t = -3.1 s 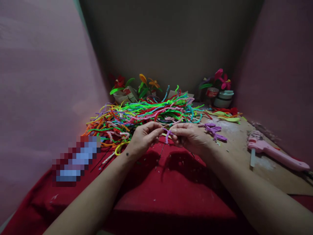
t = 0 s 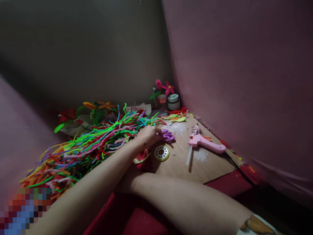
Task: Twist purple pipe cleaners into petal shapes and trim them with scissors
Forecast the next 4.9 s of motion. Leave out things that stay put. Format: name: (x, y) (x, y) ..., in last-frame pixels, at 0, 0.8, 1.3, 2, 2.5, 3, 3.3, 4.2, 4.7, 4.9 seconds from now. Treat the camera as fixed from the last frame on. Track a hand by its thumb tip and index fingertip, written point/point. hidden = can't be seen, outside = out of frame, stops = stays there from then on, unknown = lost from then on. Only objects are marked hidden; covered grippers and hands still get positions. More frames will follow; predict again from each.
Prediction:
left hand: (162, 138)/(162, 138) (157, 129)/(158, 131) unknown

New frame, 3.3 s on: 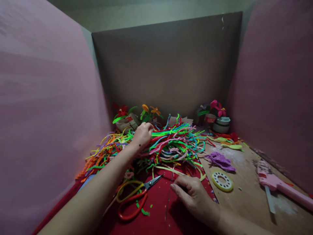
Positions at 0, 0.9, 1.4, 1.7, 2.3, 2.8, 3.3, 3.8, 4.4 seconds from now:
pair of pink pipe cleaners: hidden hidden (179, 140) (179, 140) (179, 140) (170, 140) (168, 142) (176, 146) (192, 164)
left hand: (151, 131)/(154, 130) (154, 138)/(156, 137) (153, 129)/(156, 126) (162, 141)/(164, 138) (156, 145)/(159, 142) (157, 145)/(157, 142) (157, 148)/(159, 148) (164, 153)/(167, 149) (184, 182)/(189, 166)
right hand: (173, 185)/(179, 197) (165, 205)/(174, 215) (165, 208)/(175, 215) (163, 209)/(173, 216) (164, 209)/(174, 218) (164, 210)/(173, 220) (164, 211)/(174, 222) (164, 211)/(173, 222) (184, 158)/(181, 161)

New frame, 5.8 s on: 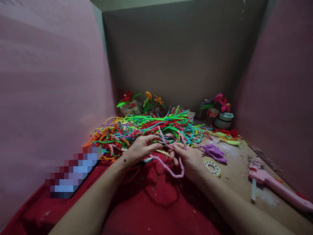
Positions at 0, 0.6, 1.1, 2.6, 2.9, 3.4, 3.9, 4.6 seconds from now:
pair of pink pipe cleaners: (171, 168) (159, 148) (155, 132) (177, 141) (164, 144) (157, 149) (160, 145) (161, 150)
left hand: (162, 145)/(163, 142) (146, 128)/(146, 135) (153, 140)/(151, 146) unknown
right hand: (174, 145)/(171, 148) (178, 141)/(175, 146) (153, 193)/(159, 136) (174, 150)/(169, 153) (167, 156)/(165, 162) (164, 162)/(158, 164) (174, 161)/(171, 166) (178, 174)/(179, 183)

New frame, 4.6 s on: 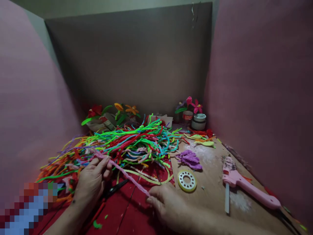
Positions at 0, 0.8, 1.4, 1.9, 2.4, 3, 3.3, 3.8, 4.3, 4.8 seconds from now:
pair of pink pipe cleaners: (127, 176) (124, 185) (120, 184) (127, 174) (119, 173) (109, 171) (108, 172) (125, 169) (122, 172) (125, 178)
left hand: (112, 158)/(109, 161) (110, 158)/(108, 161) (104, 157)/(101, 163) (101, 157)/(102, 163) (87, 156)/(87, 162) (70, 156)/(67, 158) (78, 161)/(78, 161) (123, 164)/(124, 164) (119, 168)/(120, 167) (136, 153)/(137, 157)
right hand: (149, 202)/(152, 214) (151, 206)/(152, 206) (146, 207)/(152, 213) (158, 190)/(155, 193) (157, 179)/(160, 185) (156, 178)/(159, 180) (158, 176)/(159, 173) (143, 172)/(145, 177) (142, 174)/(140, 171) (132, 185)/(134, 177)

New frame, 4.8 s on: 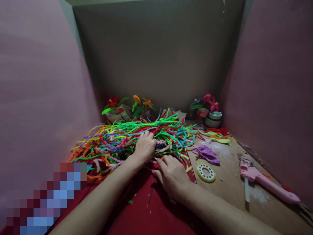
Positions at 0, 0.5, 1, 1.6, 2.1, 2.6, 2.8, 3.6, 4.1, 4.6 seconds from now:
pair of pink pipe cleaners: (152, 163) (159, 183) stops
bunch of long purple pipe cleaners: hidden (160, 148) (160, 147) (161, 146) (212, 190) (187, 194) (182, 185) (180, 188) (176, 189) (225, 176)
left hand: (156, 143)/(156, 147) (152, 148)/(154, 150) (154, 143)/(153, 146) (157, 145)/(158, 146) (151, 142)/(153, 140) (154, 148)/(155, 147) (155, 149)/(156, 147) (154, 142)/(154, 144) (154, 150)/(156, 150) (152, 150)/(153, 149)
right hand: (156, 170)/(157, 164) (167, 156)/(161, 150) (167, 154)/(161, 150) (160, 147)/(159, 148) (197, 134)/(191, 137) (164, 146)/(161, 145) (166, 147)/(162, 145) (166, 149)/(162, 147) (168, 142)/(168, 149) (209, 130)/(215, 136)

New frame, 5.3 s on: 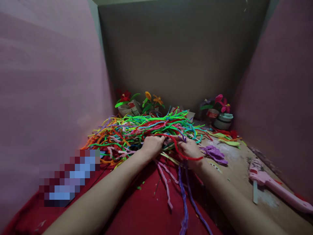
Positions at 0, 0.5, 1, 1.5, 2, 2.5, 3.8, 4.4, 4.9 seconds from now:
pair of pink pipe cleaners: (164, 174) (164, 174) (164, 174) (164, 174) (164, 174) (164, 174) (164, 174) (164, 174) (166, 156)
bunch of long purple pipe cleaners: (185, 186) (185, 183) (182, 187) (211, 166) (215, 172) (201, 176) (199, 148) (195, 147) (190, 156)
red pipe cleaner: (181, 154) (157, 112) (183, 123) hidden hidden hidden hidden hidden hidden
left hand: (162, 142)/(164, 141) (163, 138)/(163, 139) (167, 143)/(168, 144) (160, 140)/(160, 143) (172, 132)/(178, 139) (185, 148)/(188, 157) (191, 158)/(191, 167) (157, 158)/(153, 163) (156, 151)/(155, 153)
right hand: (175, 143)/(172, 140) (175, 141)/(172, 140) (172, 141)/(170, 143) (221, 126)/(220, 130) (214, 129)/(213, 132) (204, 128)/(202, 133) (210, 127)/(203, 131) (210, 128)/(212, 129) (203, 135)/(207, 133)

